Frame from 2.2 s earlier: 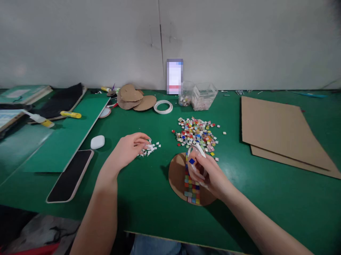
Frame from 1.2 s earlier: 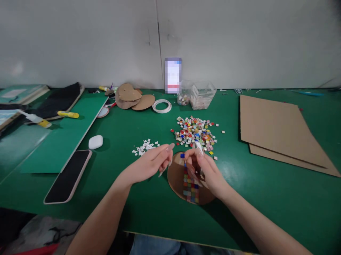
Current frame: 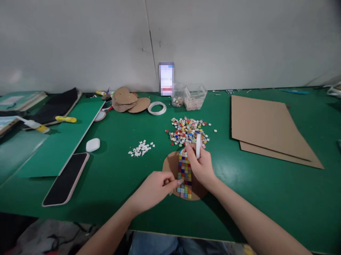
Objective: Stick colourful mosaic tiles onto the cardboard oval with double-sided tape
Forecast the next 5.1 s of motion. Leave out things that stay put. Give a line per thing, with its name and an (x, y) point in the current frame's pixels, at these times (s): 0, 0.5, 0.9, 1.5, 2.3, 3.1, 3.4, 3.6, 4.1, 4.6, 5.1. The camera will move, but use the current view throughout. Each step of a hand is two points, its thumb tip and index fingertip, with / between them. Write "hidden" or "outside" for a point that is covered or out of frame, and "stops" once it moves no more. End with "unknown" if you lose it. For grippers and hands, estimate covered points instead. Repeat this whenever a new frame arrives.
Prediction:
white double-sided tape roll: (198, 146) (196, 147) (195, 148) (194, 148) (194, 149) (195, 149) (195, 149) (192, 150) (196, 163) (195, 164) (199, 163)
left hand: (180, 179)/(170, 191) (177, 179)/(175, 187) (179, 181)/(176, 188) (177, 182)/(175, 189) (185, 188)/(176, 192) (182, 189)/(177, 196) (176, 183)/(168, 199) (167, 183)/(157, 200) (166, 183)/(158, 200) (170, 177)/(164, 193) (174, 182)/(171, 192)
right hand: (187, 147)/(184, 154) (183, 149)/(180, 155) (182, 149)/(180, 157) (182, 149)/(180, 157) (180, 150)/(178, 157) (181, 150)/(179, 158) (181, 150)/(179, 158) (178, 152)/(178, 161) (175, 190)/(175, 161) (178, 185)/(173, 162) (188, 168)/(182, 164)

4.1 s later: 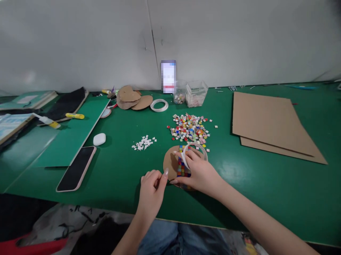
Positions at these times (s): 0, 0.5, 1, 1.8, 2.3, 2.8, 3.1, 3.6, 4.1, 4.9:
white double-sided tape roll: (195, 156) (194, 157) (198, 156) (195, 159) (194, 159) (194, 160) (195, 159) (195, 159) (195, 159) (209, 147)
left hand: (166, 173)/(159, 188) (170, 169)/(164, 183) (174, 174)/(171, 182) (174, 173)/(172, 182) (176, 174)/(174, 182) (175, 176)/(167, 190) (177, 179)/(175, 192) (175, 180)/(174, 191) (174, 182)/(175, 190) (166, 172)/(168, 180)
right hand: (175, 180)/(175, 154) (178, 176)/(174, 155) (187, 161)/(182, 157) (184, 164)/(184, 163) (181, 165)/(182, 163) (180, 170)/(181, 166) (185, 166)/(183, 161) (185, 166)/(183, 161) (186, 167)/(182, 161) (199, 150)/(196, 146)

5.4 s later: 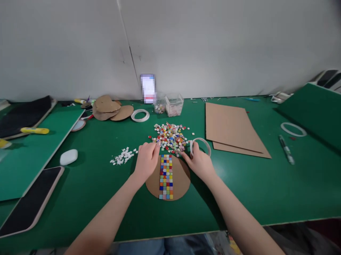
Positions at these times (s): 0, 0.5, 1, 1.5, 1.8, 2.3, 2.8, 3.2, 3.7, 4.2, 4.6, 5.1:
white double-sided tape roll: (200, 148) (194, 146) (193, 143) (198, 143) (199, 143) (197, 141) (182, 126) (181, 131) (182, 132) (184, 131) (163, 143) (159, 146)
left hand: (159, 145)/(155, 158) (153, 146)/(153, 159) (152, 147)/(152, 159) (152, 146)/(152, 159) (152, 147)/(152, 160) (153, 148)/(152, 161) (153, 148)/(152, 162) (173, 159)/(181, 158) (156, 147)/(165, 152) (167, 153)/(174, 149) (150, 146)/(155, 157) (158, 151)/(157, 163)
right hand: (182, 152)/(190, 145) (178, 152)/(183, 145) (180, 151)/(180, 140) (189, 147)/(188, 136) (185, 150)/(189, 136) (190, 141)/(188, 137) (172, 129)/(176, 132) (175, 131)/(175, 133) (179, 132)/(176, 133) (179, 129)/(177, 132) (156, 150)/(157, 143) (151, 164)/(152, 145)

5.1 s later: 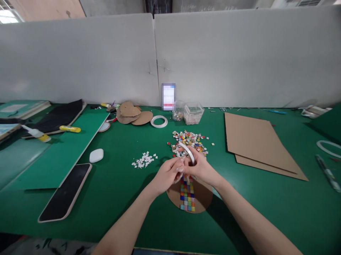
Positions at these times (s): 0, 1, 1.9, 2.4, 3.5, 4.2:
white double-sided tape roll: (186, 154) (199, 161) (204, 171) (207, 171) (206, 170) (205, 167)
right hand: (179, 171)/(177, 152) (180, 157)/(185, 171) (183, 162)/(182, 173) (185, 161)/(185, 174) (183, 162)/(184, 172) (183, 161)/(183, 172)

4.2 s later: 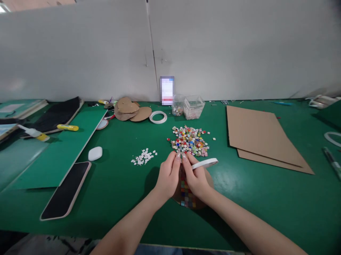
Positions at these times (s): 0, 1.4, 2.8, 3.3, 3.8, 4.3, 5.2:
left hand: (180, 157)/(180, 166) (181, 157)/(178, 168) (180, 157)/(180, 165) (181, 158)/(182, 165) (182, 159)/(183, 165) (181, 159)/(181, 165) (183, 165)/(182, 171)

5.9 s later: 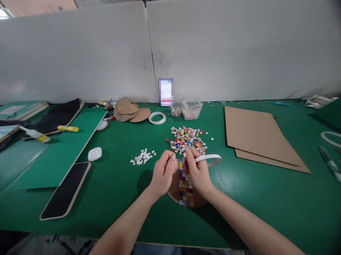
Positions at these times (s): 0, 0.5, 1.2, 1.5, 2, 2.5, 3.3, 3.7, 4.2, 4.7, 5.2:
left hand: (174, 155)/(173, 166) (179, 158)/(180, 166) (178, 159)/(178, 163) (177, 160)/(178, 163) (176, 162)/(178, 167) (174, 160)/(174, 166) (179, 161)/(180, 164) (179, 162)/(180, 167) (179, 159)/(181, 167) stops
right hand: (187, 150)/(188, 163) (184, 153)/(184, 162) (182, 156)/(181, 164) (181, 157)/(181, 167) (182, 159)/(183, 170) (185, 154)/(186, 167) (183, 157)/(183, 167) (181, 160)/(183, 169) (183, 158)/(183, 167) stops

